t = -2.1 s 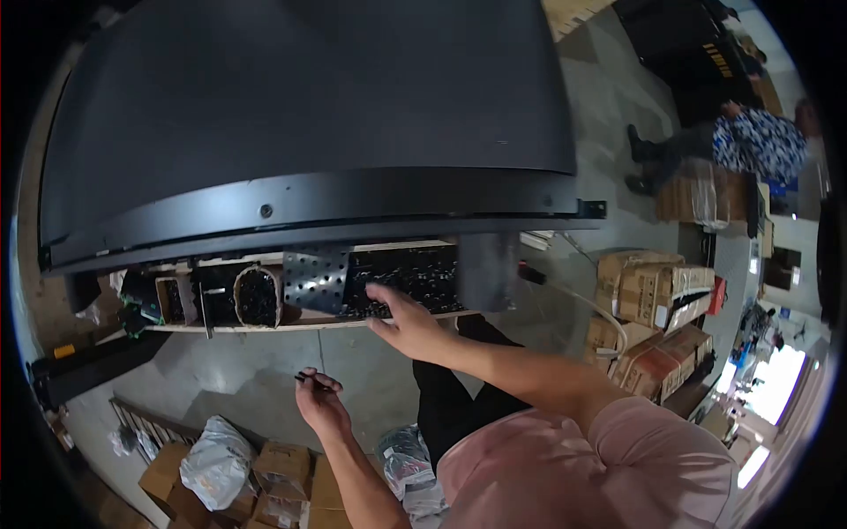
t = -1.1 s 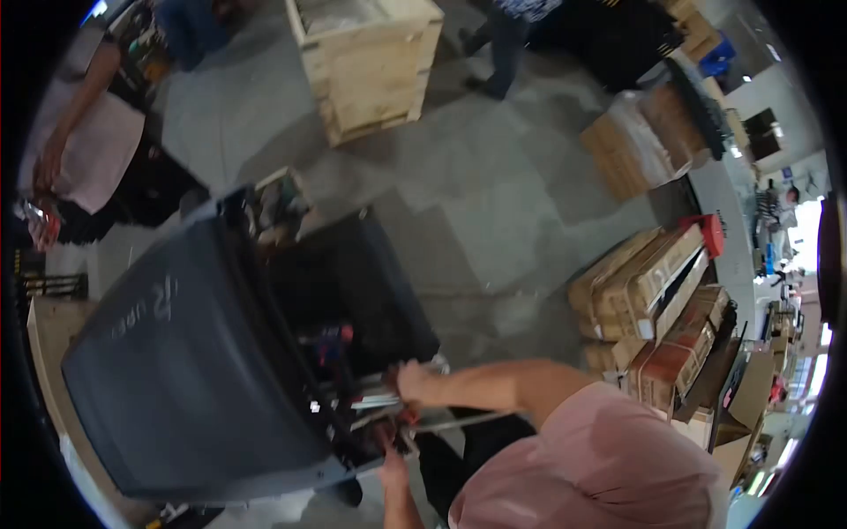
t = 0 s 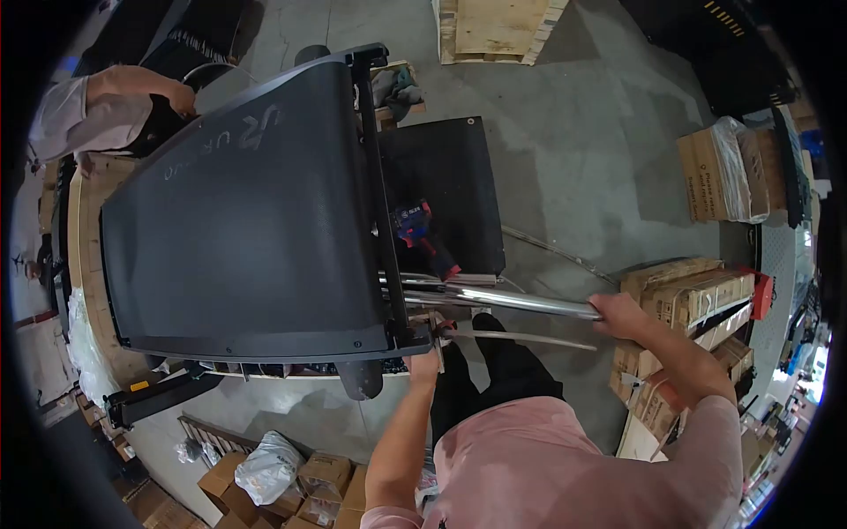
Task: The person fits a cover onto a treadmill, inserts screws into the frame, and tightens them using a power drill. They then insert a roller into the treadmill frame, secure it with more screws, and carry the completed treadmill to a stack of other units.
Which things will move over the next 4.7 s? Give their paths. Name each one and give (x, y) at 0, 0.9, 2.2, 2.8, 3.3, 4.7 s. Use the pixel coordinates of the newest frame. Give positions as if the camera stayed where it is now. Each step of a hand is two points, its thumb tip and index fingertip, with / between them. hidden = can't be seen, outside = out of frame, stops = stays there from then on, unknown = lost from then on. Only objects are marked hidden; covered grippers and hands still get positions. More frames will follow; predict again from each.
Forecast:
shiny steel roller: (490, 298) (362, 363) hidden hidden hidden hidden
blue cordless drill: (421, 231) (421, 231) hidden hidden hidden (617, 250)
left hand: (419, 330)/(419, 326) (304, 339)/(289, 328) (419, 335)/(395, 332) (410, 326)/(395, 333) (412, 324)/(397, 337) (401, 420)/(409, 407)
right hand: (597, 325)/(598, 310) (398, 429)/(413, 418) (362, 168)/(398, 165) (360, 170)/(395, 184) (359, 170)/(379, 171) (592, 293)/(596, 265)

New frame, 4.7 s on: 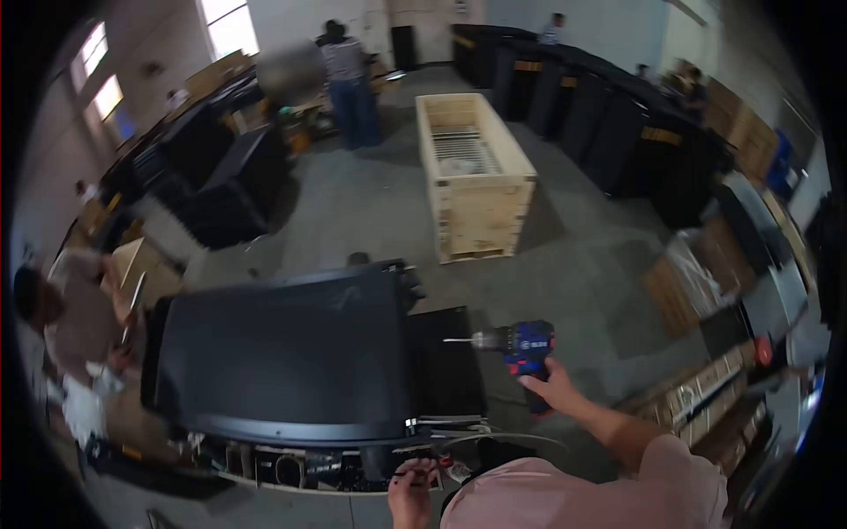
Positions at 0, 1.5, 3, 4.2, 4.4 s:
blue cordless drill: (525, 352) (488, 267) (477, 258) (466, 250) (466, 251)
long black bolt: (409, 472) (426, 260) (416, 262) stops
long black bolt: (412, 483) (428, 269) (422, 270) hidden hidden
left hand: (411, 470)/(417, 463) (424, 257)/(431, 259) (414, 259)/(419, 259) (417, 293)/(409, 288) (415, 293)/(408, 288)
right hand: (521, 381)/(524, 368) (484, 291)/(477, 287) (477, 277)/(468, 278) (469, 270)/(459, 270) (468, 273)/(458, 272)

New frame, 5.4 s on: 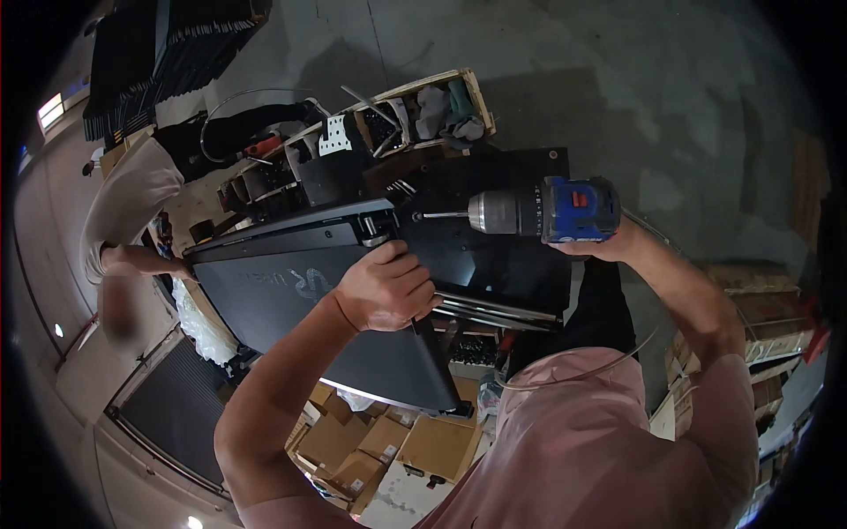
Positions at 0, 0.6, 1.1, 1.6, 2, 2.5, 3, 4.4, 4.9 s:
blue cordless drill: (556, 213) (549, 213) (550, 215) (548, 218) (545, 229) (545, 228) (543, 223) (547, 211) (541, 209)
right hand: (558, 253)/(547, 224) (555, 249)/(543, 221) (558, 251)/(541, 217) (554, 256)/(544, 223) (553, 253)/(531, 212) (560, 259)/(532, 208) (559, 245)/(537, 207) (556, 250)/(531, 208) (554, 244)/(524, 195)

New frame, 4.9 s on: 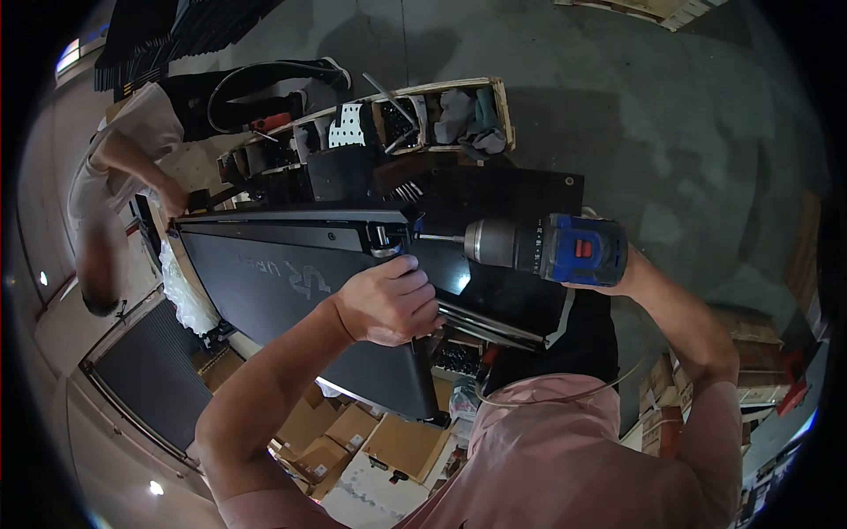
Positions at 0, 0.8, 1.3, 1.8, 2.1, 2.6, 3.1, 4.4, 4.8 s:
blue cordless drill: (559, 249) (541, 449) (494, 494) (532, 459) (532, 443) (531, 447) (517, 446) (527, 425) (522, 424)
long black bolt: hidden (384, 435) (409, 470) (464, 442) (462, 434) (457, 434) (451, 434) (445, 412) (445, 411)
left hand: (435, 315)/(414, 308) (370, 434)/(391, 433) (400, 470)/(411, 466) (458, 442)/(470, 438) (457, 435)/(467, 428) (449, 440)/(448, 435) (444, 414)/(442, 413) stops
right hand: (566, 286)/(543, 230) (521, 463)/(522, 435) (481, 503)/(482, 485) (520, 469)/(520, 455) (520, 456)/(519, 440) (523, 464)/(522, 446) (521, 461)/(527, 440) (521, 440)/(519, 426) (515, 441)/(512, 429)

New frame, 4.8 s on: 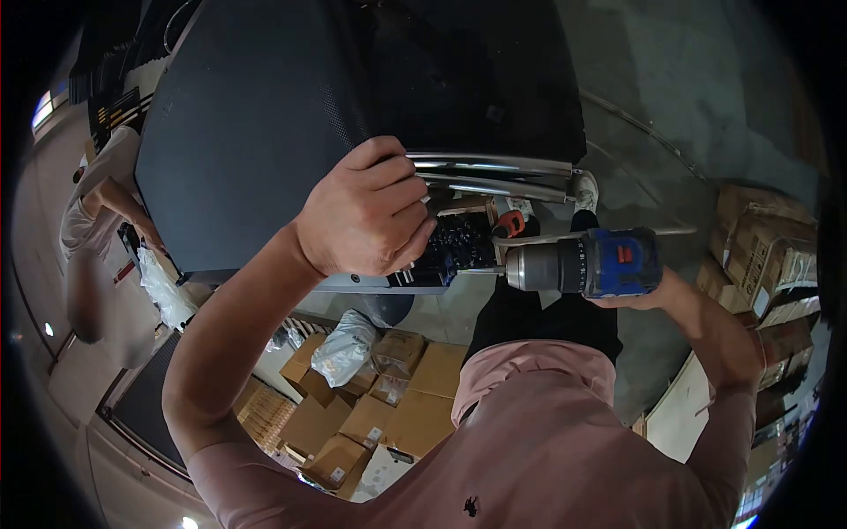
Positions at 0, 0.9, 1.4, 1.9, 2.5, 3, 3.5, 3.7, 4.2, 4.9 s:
black treadmill deck: (238, 139) (238, 139) (238, 139) (238, 139) (238, 139) (204, 186) (136, 421) hidden hidden hidden
blue cordless drill: (596, 263) (708, 221) hidden hidden hidden hidden hidden hidden (420, 152) (420, 152)
left hand: (428, 220)/(412, 215) (421, 226)/(412, 208) (366, 205)/(353, 174) (281, 313)/(288, 293) (213, 292)/(219, 270) (194, 287)/(209, 260) (206, 401)/(198, 358) (234, 501)/(206, 462) unknown
right hand: (592, 308)/(581, 278) (713, 257)/(681, 214) (372, 118)/(369, 126) (386, 162)/(396, 149) (175, 169)/(147, 142) (99, 165)/(121, 127) unknown

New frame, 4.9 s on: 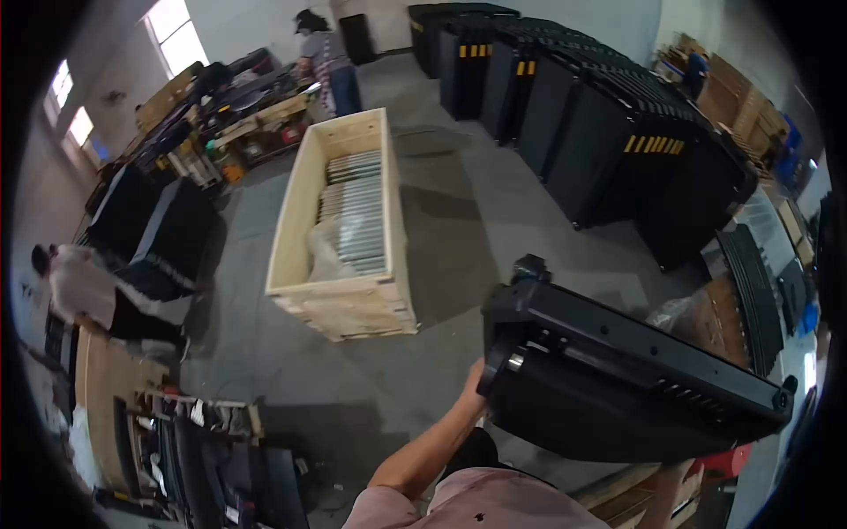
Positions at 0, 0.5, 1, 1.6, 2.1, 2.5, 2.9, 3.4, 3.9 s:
black treadmill deck: (615, 397) (599, 243) (471, 113) (432, 62) (426, 59) (440, 53) stops
left hand: (492, 357)/(504, 355) (505, 146)/(513, 154) (418, 77)/(424, 81) (407, 48)/(410, 49) (418, 45)/(420, 46) (435, 45)/(436, 47) (429, 53)/(428, 55) (433, 46)/(433, 49) (438, 56)/(437, 59)
right hand: (681, 433)/(672, 420) (635, 259)/(626, 253) (510, 96)/(504, 95) (467, 55)/(464, 55) (448, 66)/(451, 68) (457, 56)/(457, 60) (436, 50)/(434, 51) (429, 48)/(429, 52) (435, 54)/(436, 56)

